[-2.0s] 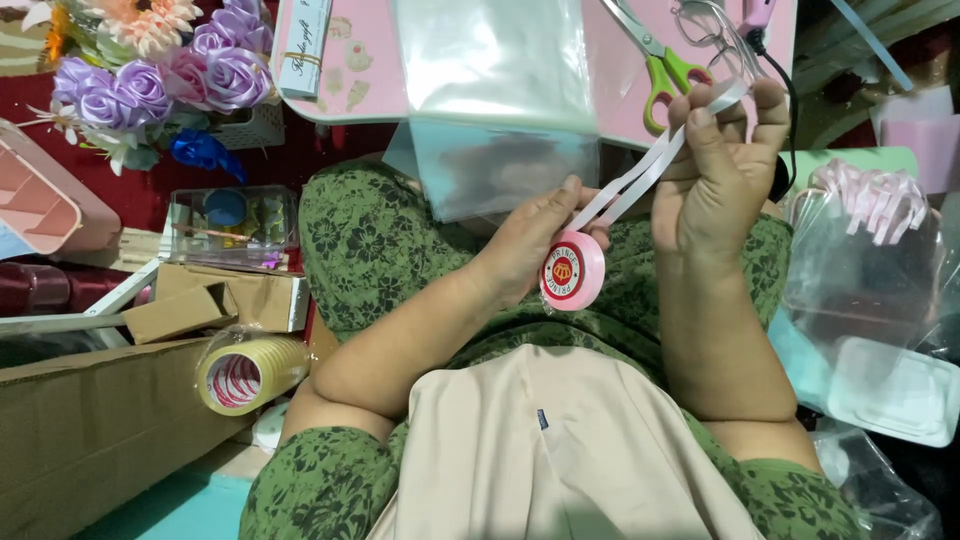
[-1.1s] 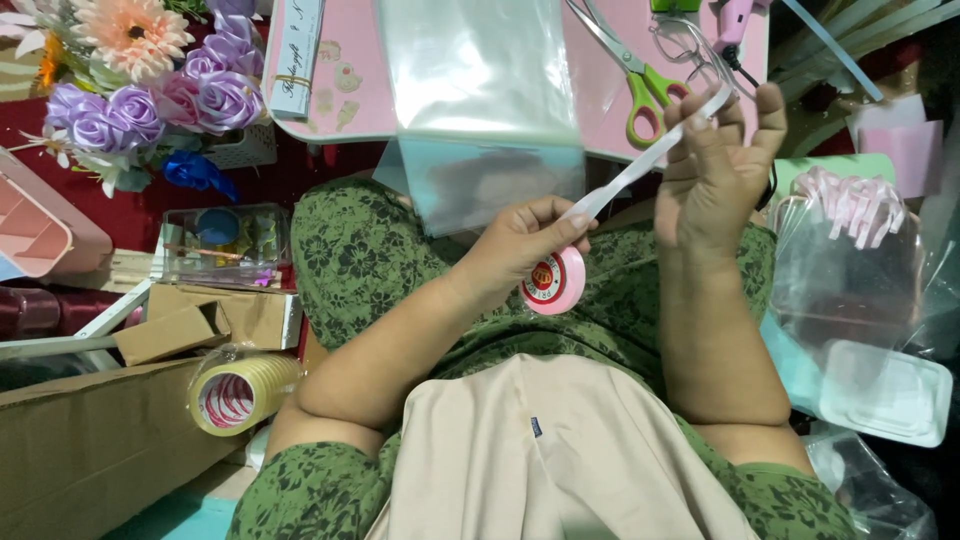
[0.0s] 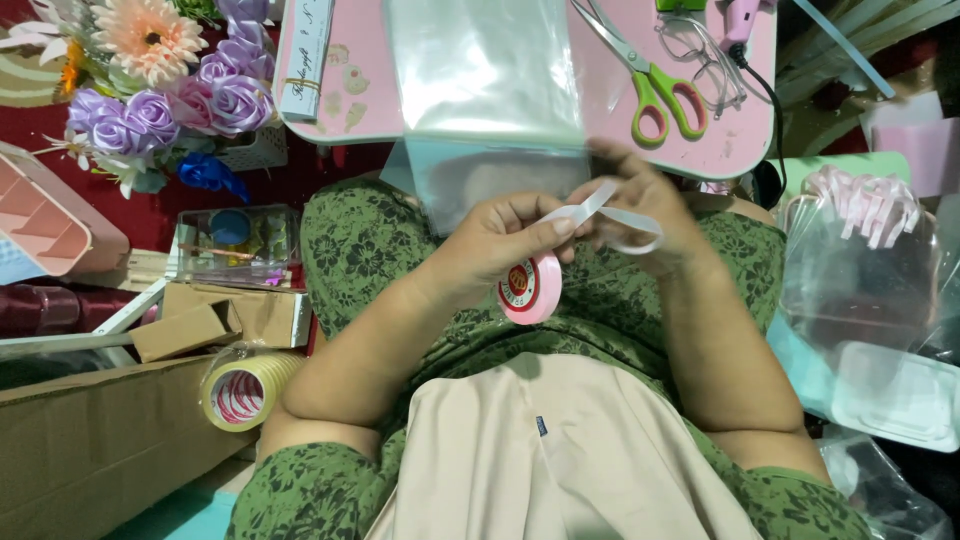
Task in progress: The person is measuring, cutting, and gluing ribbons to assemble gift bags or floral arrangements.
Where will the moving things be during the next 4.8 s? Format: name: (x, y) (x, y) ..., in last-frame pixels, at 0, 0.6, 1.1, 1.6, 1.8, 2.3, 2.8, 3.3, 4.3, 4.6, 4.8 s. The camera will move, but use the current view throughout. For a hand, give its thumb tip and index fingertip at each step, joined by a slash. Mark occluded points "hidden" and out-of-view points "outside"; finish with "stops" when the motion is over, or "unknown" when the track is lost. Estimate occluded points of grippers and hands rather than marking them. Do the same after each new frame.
pink ribbon spool: (530, 287) (506, 292) (519, 304) (514, 300) (511, 301) (520, 298) (547, 289) (546, 296) (551, 295) (552, 290) (554, 276)
length of pale pink ribbon: (612, 214) (642, 195) (650, 229) (659, 223) (658, 222) (659, 223) (580, 230) (577, 219) (577, 220) (578, 214) (576, 203)
left hand: (573, 223)/(579, 227) (543, 239)/(543, 246) (551, 260)/(547, 266) (545, 251)/(546, 266) (541, 251)/(548, 268) (554, 250)/(563, 264) (570, 233)/(584, 247) (564, 223)/(587, 254) (552, 263)/(600, 234) (552, 256)/(598, 241) (555, 245)/(595, 234)
right hand: (595, 221)/(592, 141) (766, 165)/(781, 102) (760, 189)/(802, 136) (779, 191)/(809, 142) (772, 188)/(801, 141) (765, 199)/(793, 137) (584, 239)/(592, 225) (580, 232)/(580, 235) (574, 230)/(581, 230) (580, 219)/(586, 223) (585, 214)/(588, 218)

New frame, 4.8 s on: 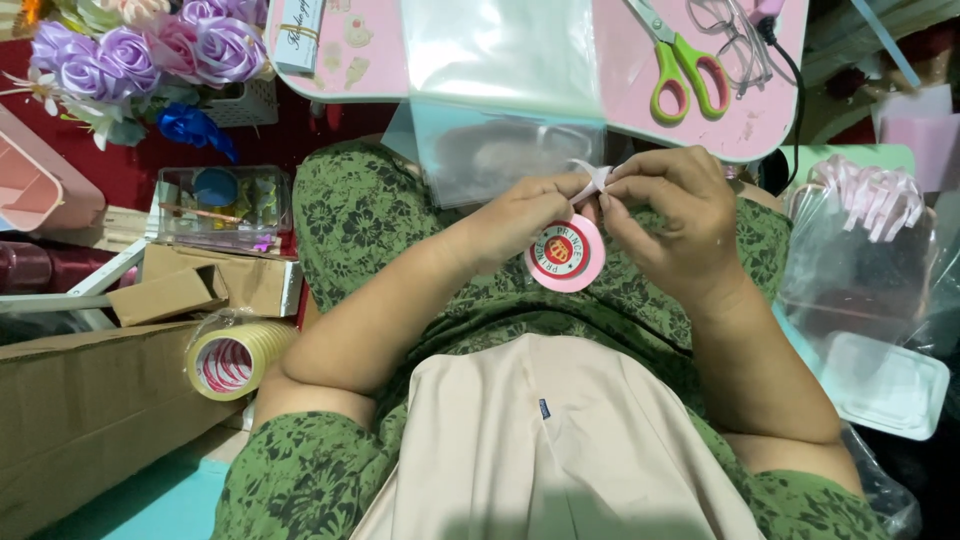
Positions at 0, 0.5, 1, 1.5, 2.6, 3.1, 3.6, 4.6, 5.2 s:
pink ribbon spool: (564, 253) (571, 248) (564, 251) (541, 266) (472, 211) (507, 211) (544, 210) (495, 58) (497, 29)
length of pale pink ribbon: (594, 177) (600, 165) (602, 165) (610, 215) (603, 170) (597, 218) (592, 155) (564, 10) outside
left hand: (567, 221)/(609, 211) (580, 197)/(620, 195) (590, 183)/(618, 215) (590, 184)/(610, 221) (492, 158)/(489, 170) (562, 179)/(573, 187) (566, 160)/(573, 163) outside/(545, 14) outside
right hand: (606, 189)/(609, 193) (595, 193)/(596, 194) (589, 201)/(581, 200) (671, 172)/(646, 149) (704, 189)/(709, 159) (624, 188)/(579, 149) (605, 147)/(604, 156) (585, 11)/(590, 14) outside

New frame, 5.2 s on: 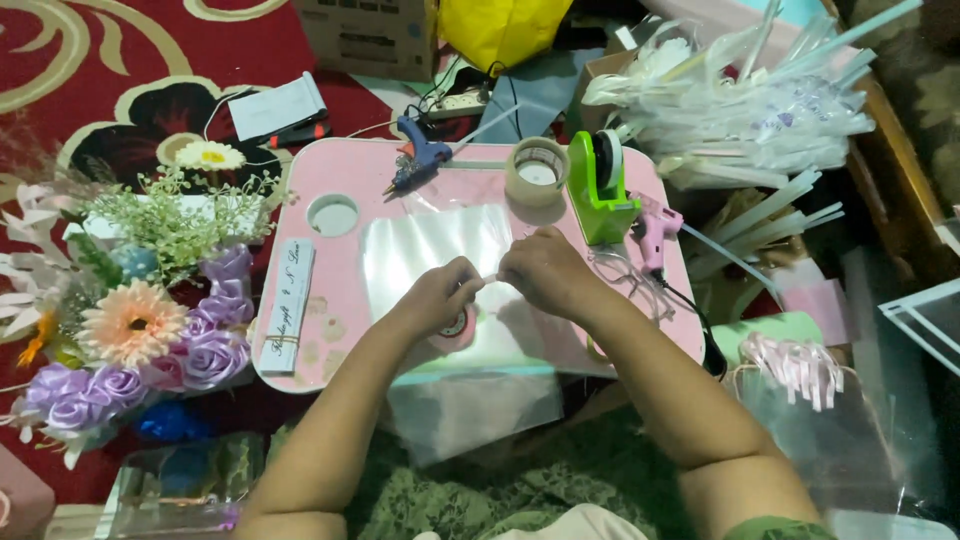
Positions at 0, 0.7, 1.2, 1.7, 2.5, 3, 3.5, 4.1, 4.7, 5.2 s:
pink ribbon spool: (454, 324) (471, 319) (460, 314) (456, 318) (499, 322) stops
green-handled scissors: (593, 329) (593, 329) (593, 329) (593, 329) (593, 329) (589, 309) (594, 303) (647, 347) (580, 480) (503, 492)
length of pale pink ribbon: (489, 279) (485, 282) (483, 251) (475, 249) (402, 300) (407, 303) (410, 323) (407, 331) stops
left hand: (479, 285)/(475, 290) (479, 292)/(477, 290) (463, 282)/(456, 279) (452, 276)/(445, 275) (413, 331)/(407, 339) (423, 337)/(417, 346) (421, 357)/(419, 358) (420, 366)/(417, 364) (422, 366)/(421, 373) (421, 370)/(421, 378)
right hand: (501, 274)/(506, 279) (493, 270)/(498, 269) (442, 353)/(474, 329) (438, 345)/(467, 317) (513, 357)/(494, 303) (594, 339)/(621, 360) (601, 327)/(630, 311) (656, 359)/(727, 377) (561, 533)/(570, 527) (521, 506)/outside

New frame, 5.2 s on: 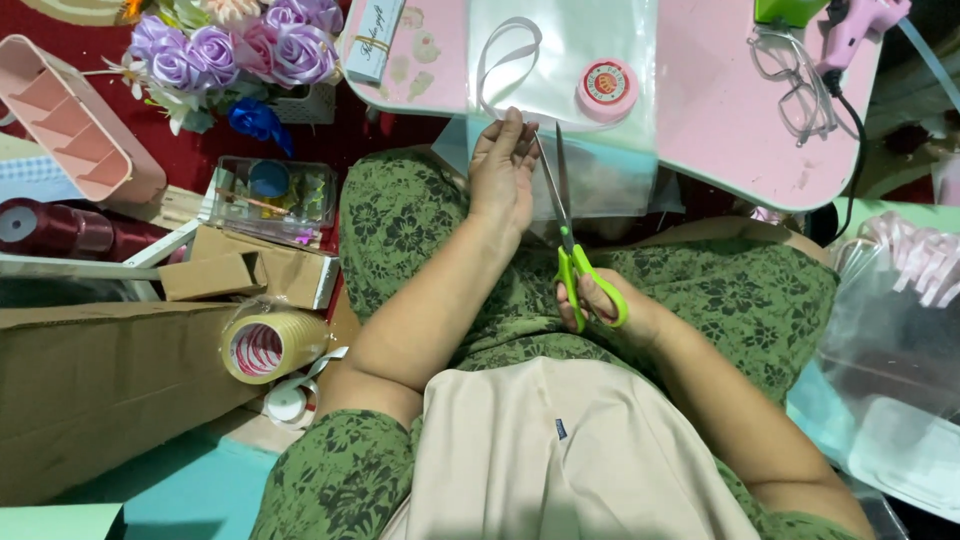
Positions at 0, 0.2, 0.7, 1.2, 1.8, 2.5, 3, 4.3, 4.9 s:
green-handled scissors: (569, 245) (563, 230) (549, 182) (547, 177) (544, 176) stops
left hand: (515, 106)/(510, 122) (521, 108)/(513, 122) (524, 116)/(519, 129) (526, 111)/(520, 130) (524, 106)/(518, 128) (534, 111)/(529, 129) (538, 112)/(532, 128) (533, 108)/(526, 127) (530, 112)/(522, 132)
right hand: (578, 271)/(561, 306) (571, 250)/(553, 287) (549, 207)/(534, 246) (548, 199)/(536, 238) (547, 192)/(529, 237) (547, 191)/(533, 236) (551, 190)/(541, 241) (548, 192)/(535, 235) (535, 196)/(528, 236)

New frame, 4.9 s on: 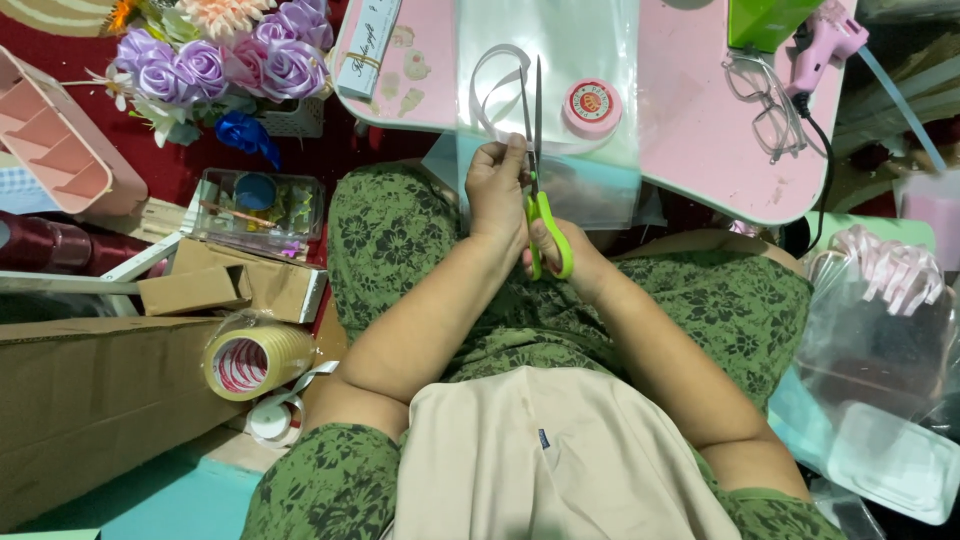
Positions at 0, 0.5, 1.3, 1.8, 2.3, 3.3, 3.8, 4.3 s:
pink ribbon spool: (591, 108) (591, 108) (591, 108) (591, 108) (591, 108) (404, 50) (414, 57) (414, 57)
green-handled scissors: (535, 189) (534, 192) (548, 193) (734, 103) (705, 101) stops
length of pale pink ribbon: (499, 89) (500, 90) (495, 82) (481, 66) (417, 64) (279, 107) (403, 108) (566, 92)
left hand: (520, 133)/(512, 152) (518, 134)/(512, 152) (502, 121)/(495, 137) (480, 85)/(476, 95) (421, 67)/(416, 92) (308, 80)/(305, 86) (435, 106)/(426, 117) (605, 105)/(592, 115)
right hand: (526, 214)/(519, 253) (523, 218)/(520, 254) (539, 233)/(550, 249) (717, 152)/(750, 180) (610, 130)/(635, 78) (392, 75)/(399, 13) (509, 115)/(511, 69) (940, 342)/(917, 320)

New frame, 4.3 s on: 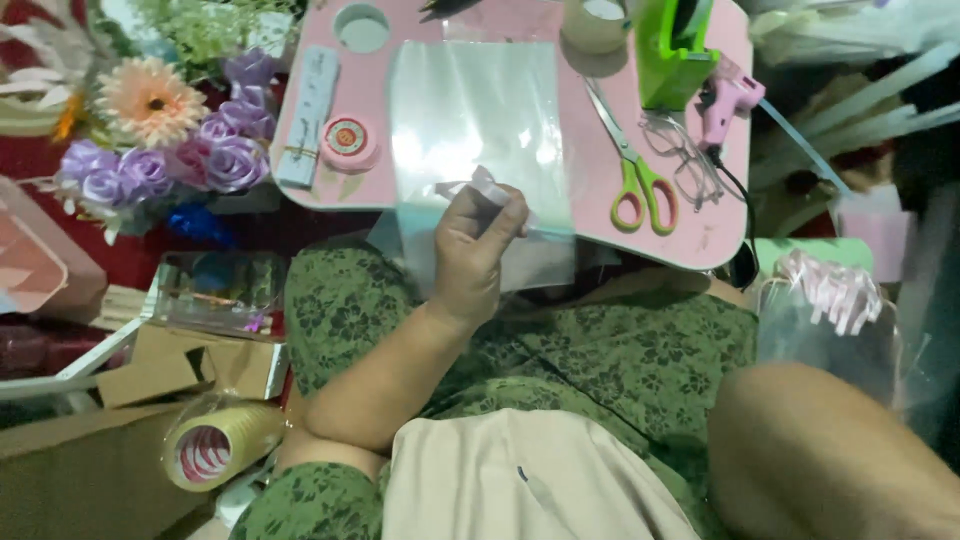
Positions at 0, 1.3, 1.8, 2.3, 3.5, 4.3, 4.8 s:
length of pale pink ribbon: (477, 187) (494, 229) (546, 259) (552, 265) (566, 270) (579, 301) (576, 280)
left hand: (515, 197)/(505, 206) (482, 223)/(484, 214) (447, 227)/(453, 204) (447, 239)/(448, 215) (448, 266)/(447, 257) (473, 327)/(463, 329) (460, 287)/(452, 283)
right hand: (815, 435)/(794, 412) (580, 286)/(577, 292) (663, 302)/(660, 305) (678, 285)/(686, 284) (684, 281)/(688, 279) (692, 275)/(693, 269) (695, 278)/(696, 273)

